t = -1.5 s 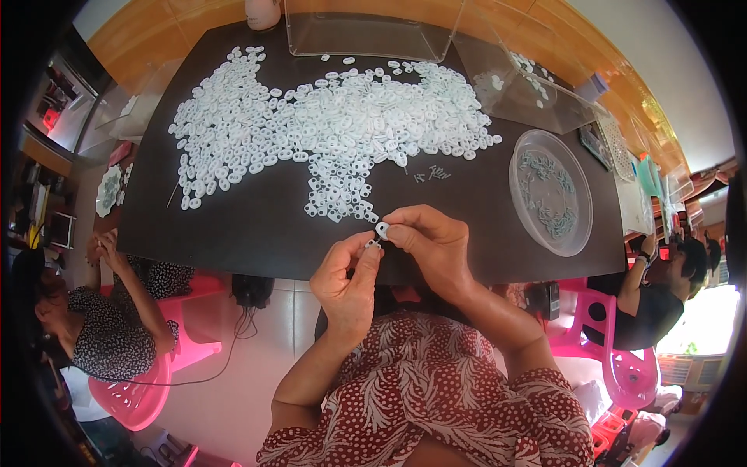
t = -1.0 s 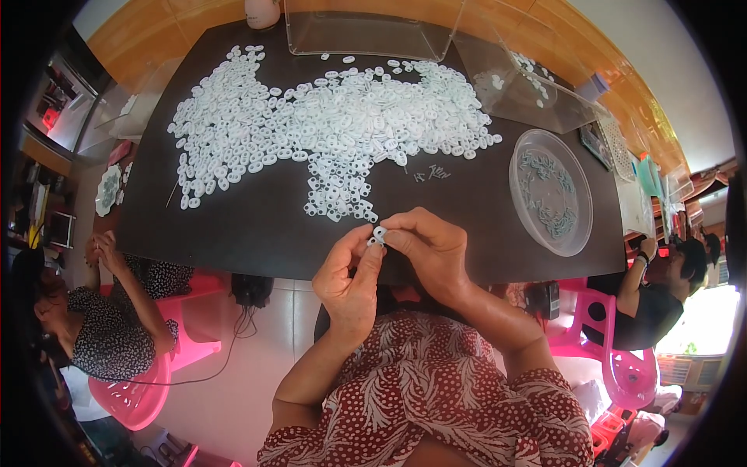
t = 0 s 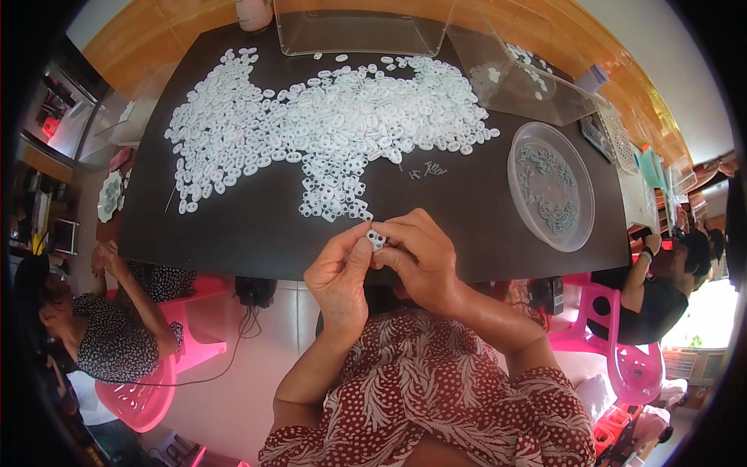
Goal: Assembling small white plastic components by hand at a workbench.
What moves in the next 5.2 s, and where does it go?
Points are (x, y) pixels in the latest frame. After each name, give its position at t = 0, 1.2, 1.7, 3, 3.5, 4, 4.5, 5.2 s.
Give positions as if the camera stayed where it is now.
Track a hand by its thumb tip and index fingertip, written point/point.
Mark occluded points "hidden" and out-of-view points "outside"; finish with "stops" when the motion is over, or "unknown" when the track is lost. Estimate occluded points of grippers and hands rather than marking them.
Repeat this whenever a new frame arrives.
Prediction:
white oval plastic shell: (376, 238) (376, 252) (371, 251) (377, 265) (415, 222) (548, 19) hidden hidden
left hand: (364, 241)/(367, 225) (365, 259)/(365, 241) (355, 257)/(358, 241) (367, 273)/(371, 256) (364, 240)/(365, 218) (364, 233)/(368, 218) (369, 230)/(379, 216) (363, 225)/(359, 216)
right hand: (385, 249)/(379, 225) (378, 261)/(382, 235) (370, 265)/(376, 233) (375, 263)/(382, 249) (419, 222)/(425, 213) (552, 21)/(552, 13) (436, 165)/(436, 165) (398, 180)/(402, 177)

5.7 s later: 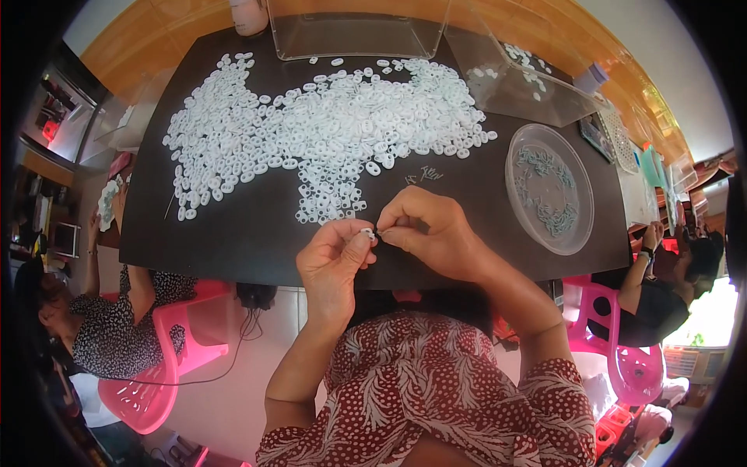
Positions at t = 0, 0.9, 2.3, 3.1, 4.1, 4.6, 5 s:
small white plastic insert: (368, 233) (366, 244) (350, 236) (357, 233) (362, 241) hidden hidden
white oval plastic shell: (372, 168) (372, 168) (370, 165) (374, 211) (367, 227) (362, 234) (360, 235)
small metal pin: (376, 231) (372, 243) (361, 237) (363, 228) (363, 235) hidden hidden
left hand: (366, 233)/(366, 227) (367, 242)/(365, 242) (350, 238)/(350, 224) (355, 237)/(354, 218) (361, 243)/(361, 231) (360, 241)/(354, 221) (358, 241)/(354, 220)
right hand: (389, 233)/(388, 227) (376, 243)/(377, 236) (377, 172)/(384, 171) (385, 205)/(378, 203) (379, 222)/(372, 222) (374, 229)/(368, 225) (377, 237)/(366, 226)

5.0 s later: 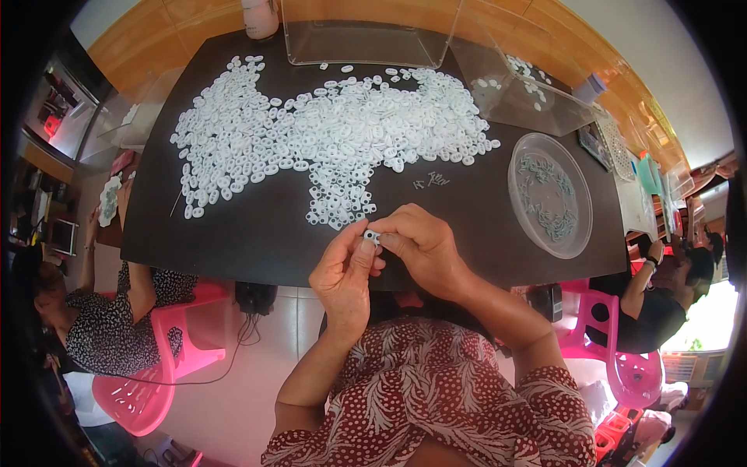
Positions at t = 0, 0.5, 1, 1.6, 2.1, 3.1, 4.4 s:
white oval plastic shell: (371, 236) (371, 236) (377, 241) (375, 249) (373, 252) (372, 259) (373, 261)
left hand: (368, 242)/(364, 222) (363, 239)/(363, 228) (367, 245)/(368, 229) (363, 255)/(364, 239) (364, 257)/(362, 244) (361, 262)/(361, 250) (362, 266)/(363, 250)
right hand: (386, 239)/(376, 228) (380, 253)/(374, 228) (383, 252)/(383, 226) (376, 261)/(379, 229) (374, 263)/(379, 234) (372, 270)/(379, 245) (373, 268)/(379, 247)

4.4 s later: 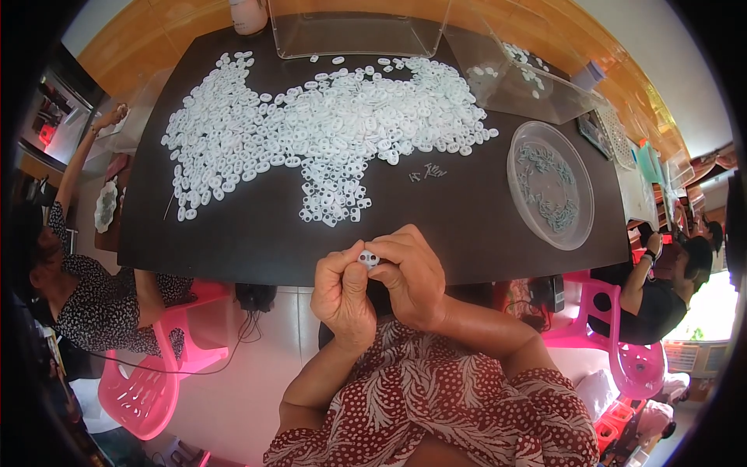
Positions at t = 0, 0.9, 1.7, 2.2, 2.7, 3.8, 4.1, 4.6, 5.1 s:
small metal pin: hidden hidden hidden hidden (391, 200) (386, 230) (384, 240) stops
left hand: (357, 264)/(358, 247) (360, 264)/(364, 249) (376, 213)/(380, 204) (369, 211)/(373, 200) (377, 238)/(376, 231) (369, 237)/(370, 226) (374, 241)/(374, 232) (374, 244)/(375, 237) (377, 247)/(377, 243)
right hand: (369, 266)/(374, 244) (372, 262)/(377, 246) (548, 35)/(549, 28) (422, 175)/(417, 173) (406, 198)/(405, 191) (396, 234)/(393, 227) (392, 240)/(390, 234) (387, 243)/(388, 232) (385, 246)/(386, 236)

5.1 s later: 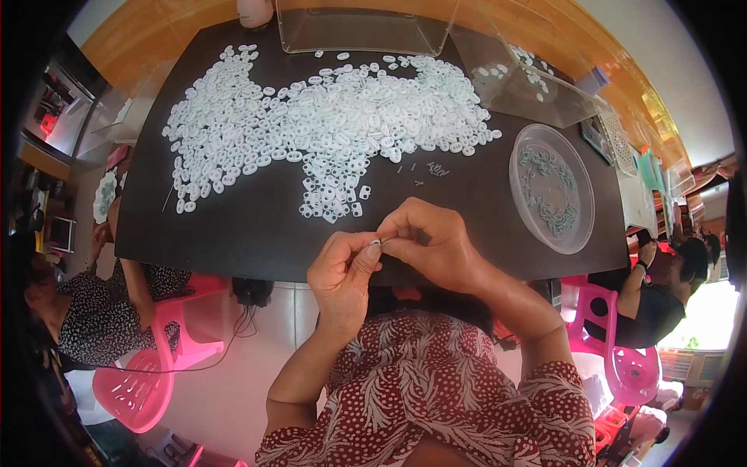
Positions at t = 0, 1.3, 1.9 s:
left hand: (377, 244)/(378, 240) (370, 236)/(369, 223) (369, 237)/(368, 220)
right hand: (386, 243)/(387, 234) (400, 158)/(408, 158) (397, 161)/(403, 155)

